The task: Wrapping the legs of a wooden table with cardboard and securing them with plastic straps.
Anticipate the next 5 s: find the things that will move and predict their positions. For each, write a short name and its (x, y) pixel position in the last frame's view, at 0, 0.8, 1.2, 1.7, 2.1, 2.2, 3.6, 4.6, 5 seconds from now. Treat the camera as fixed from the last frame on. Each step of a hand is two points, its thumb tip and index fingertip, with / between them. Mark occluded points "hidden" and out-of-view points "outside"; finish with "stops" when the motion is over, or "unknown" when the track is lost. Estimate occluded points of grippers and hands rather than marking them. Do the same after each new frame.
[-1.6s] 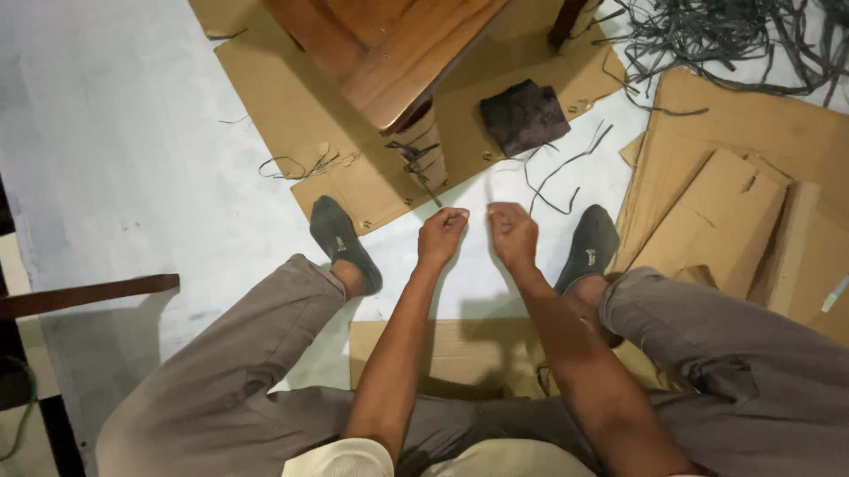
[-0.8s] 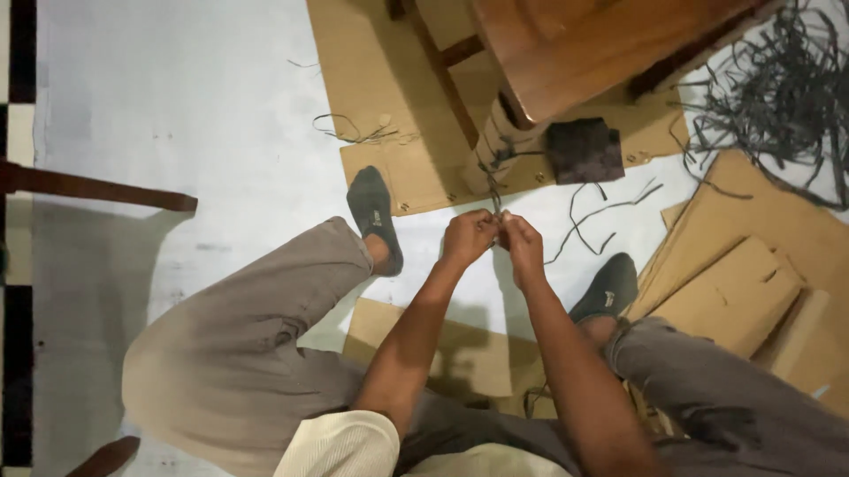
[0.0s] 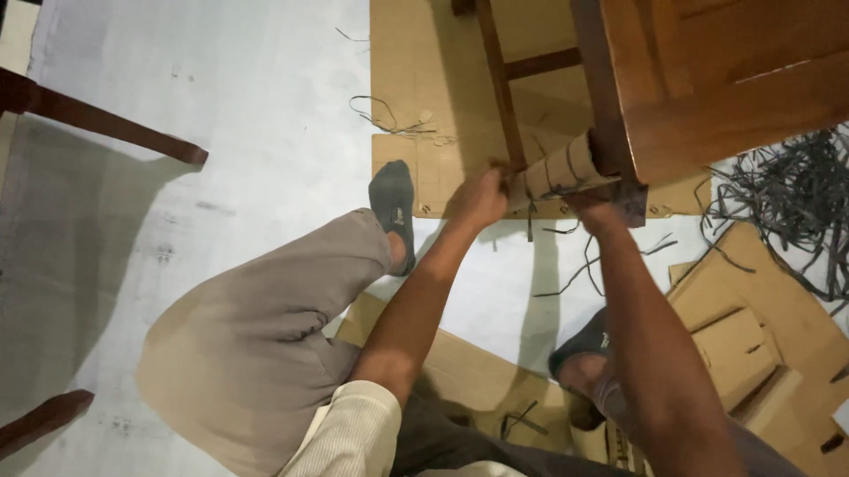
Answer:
black plastic strap: (541, 196) (531, 195) (532, 211) (535, 215) (535, 220) (534, 220) (543, 205) (525, 214) (535, 203)
left hand: (501, 187)/(509, 161) (502, 183)/(504, 180) (503, 205)/(499, 201) (513, 212)/(510, 211) (516, 217)/(513, 218) (514, 218)/(514, 218) (498, 190)/(495, 177) (505, 194)/(523, 180) (506, 180)/(515, 173)
right hand: (565, 192)/(570, 176) (557, 208)/(553, 205) (556, 229)/(555, 229) (553, 235)/(549, 236) (543, 238)/(538, 239) (540, 237)/(534, 239) (609, 245)/(608, 243) (545, 200)/(555, 178) (557, 207)/(558, 212)

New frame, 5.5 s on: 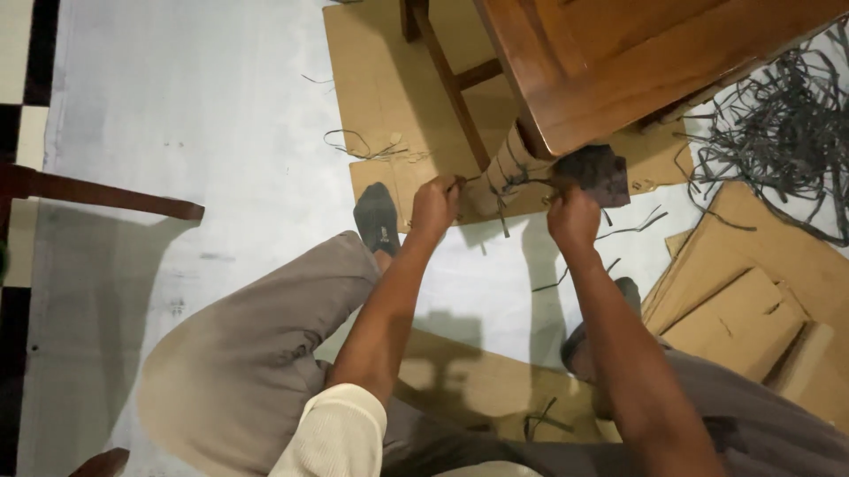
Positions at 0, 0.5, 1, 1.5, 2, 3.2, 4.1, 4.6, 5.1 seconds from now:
black plastic strap: (503, 187) (499, 206) (493, 227) (493, 226) (495, 222) (484, 212) (487, 213) (490, 209) (492, 205)
left hand: (457, 187)/(460, 180) (471, 207)/(472, 206) (487, 221)/(487, 219) (493, 220)/(494, 225) (489, 219)/(493, 219) (459, 201)/(470, 207) (479, 219)/(484, 208) (467, 215)/(472, 207) (464, 207)/(466, 201)
right hand: (556, 194)/(557, 188) (532, 234)/(528, 231) (504, 233)/(502, 233) (495, 235)/(492, 240) (496, 233)/(498, 229) (492, 219)/(494, 205) (493, 219)/(493, 211) (512, 223)/(509, 213) (512, 221)/(513, 215)

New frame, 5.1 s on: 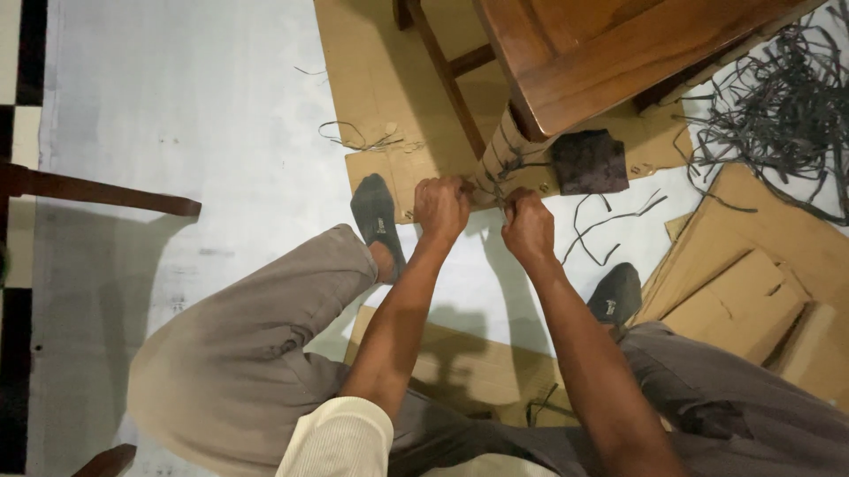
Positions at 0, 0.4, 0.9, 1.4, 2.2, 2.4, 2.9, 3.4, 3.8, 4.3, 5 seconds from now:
left hand: (461, 195)/(463, 189) (458, 191)/(464, 184) (468, 207)/(472, 203) (478, 209)/(478, 203) (480, 197)/(477, 199) stops
right hand: (510, 208)/(510, 201) (511, 209)/(512, 201) (504, 211)/(498, 210) (493, 209)/(493, 197) (490, 207)/(492, 197) stops

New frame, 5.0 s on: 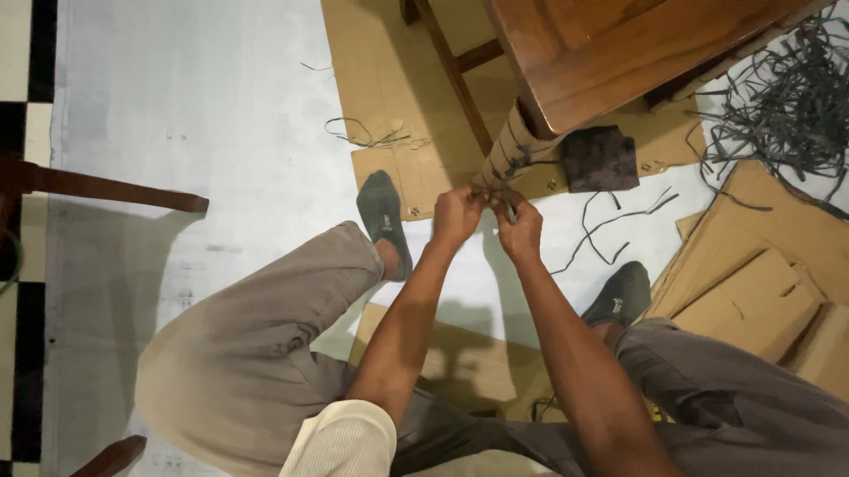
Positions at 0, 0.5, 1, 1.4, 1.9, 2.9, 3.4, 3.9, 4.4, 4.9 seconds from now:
black plastic strap: (490, 192) (488, 194) (492, 194) (498, 198) (509, 192) stops
black plastic strap: (609, 220) (609, 220) (609, 220) (609, 220) (604, 218) (533, 225) (523, 233) (538, 228) (528, 199) hidden
left hand: (483, 195)/(484, 193) (474, 192)/(476, 186) (476, 187)/(476, 182) (482, 201)/(476, 198) (508, 231)/(507, 230) (511, 229)/(505, 230) (502, 239)/(501, 238) (512, 245)/(509, 243) (473, 198)/(469, 193) (476, 173)/(484, 152)
right hand: (494, 201)/(498, 193) (504, 212)/(506, 202) (505, 218)/(507, 217) (512, 231)/(516, 233) (559, 252)/(564, 244) (509, 264)/(504, 258) (504, 263)/(500, 259) (534, 225)/(526, 221) (558, 197)/(552, 191) (526, 175)/(528, 168)

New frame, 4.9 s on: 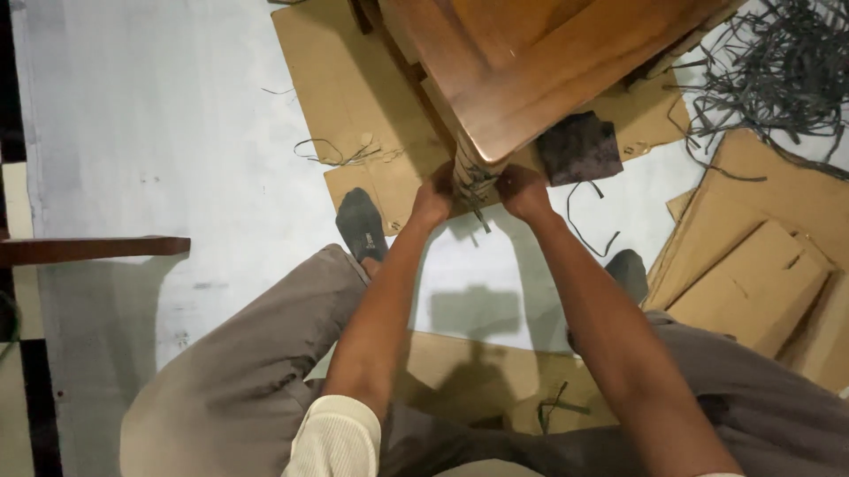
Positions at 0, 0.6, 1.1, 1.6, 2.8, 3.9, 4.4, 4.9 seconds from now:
black plastic strap: hidden hidden (470, 204) (481, 216) (474, 232) (466, 233) (465, 231) (468, 225)
left hand: (449, 182)/(454, 160) (452, 187)/(454, 155) (434, 199)/(441, 191) (451, 225)/(454, 225) (474, 237)/(473, 235) (461, 236)/(458, 235) (452, 215)/(465, 215) (455, 215)/(467, 211)
right hand: (500, 177)/(502, 169) (495, 177)/(489, 162) (497, 192)/(499, 181) (503, 228)/(499, 225) (481, 249)/(480, 243) (478, 238)/(473, 229) (475, 231)/(474, 223) (479, 223)/(478, 225)

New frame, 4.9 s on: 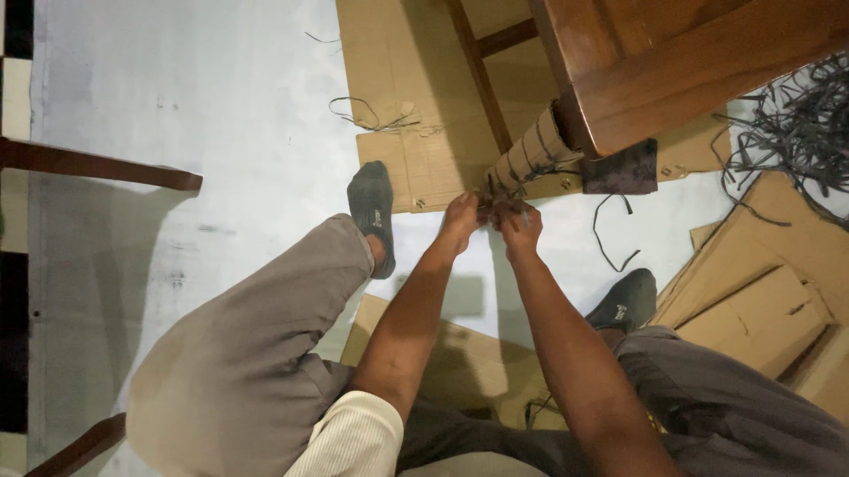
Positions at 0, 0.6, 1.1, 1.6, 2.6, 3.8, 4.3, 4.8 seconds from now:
left hand: (474, 194)/(486, 193) (476, 207)/(481, 196) (466, 197)/(468, 191) (461, 195)/(464, 190) (479, 213)/(477, 211) (485, 197)/(479, 200) stops
right hand: (500, 204)/(498, 206) (497, 213)/(499, 206) (511, 206)/(513, 201) (515, 210)/(520, 204) (501, 206)/(503, 200) stops

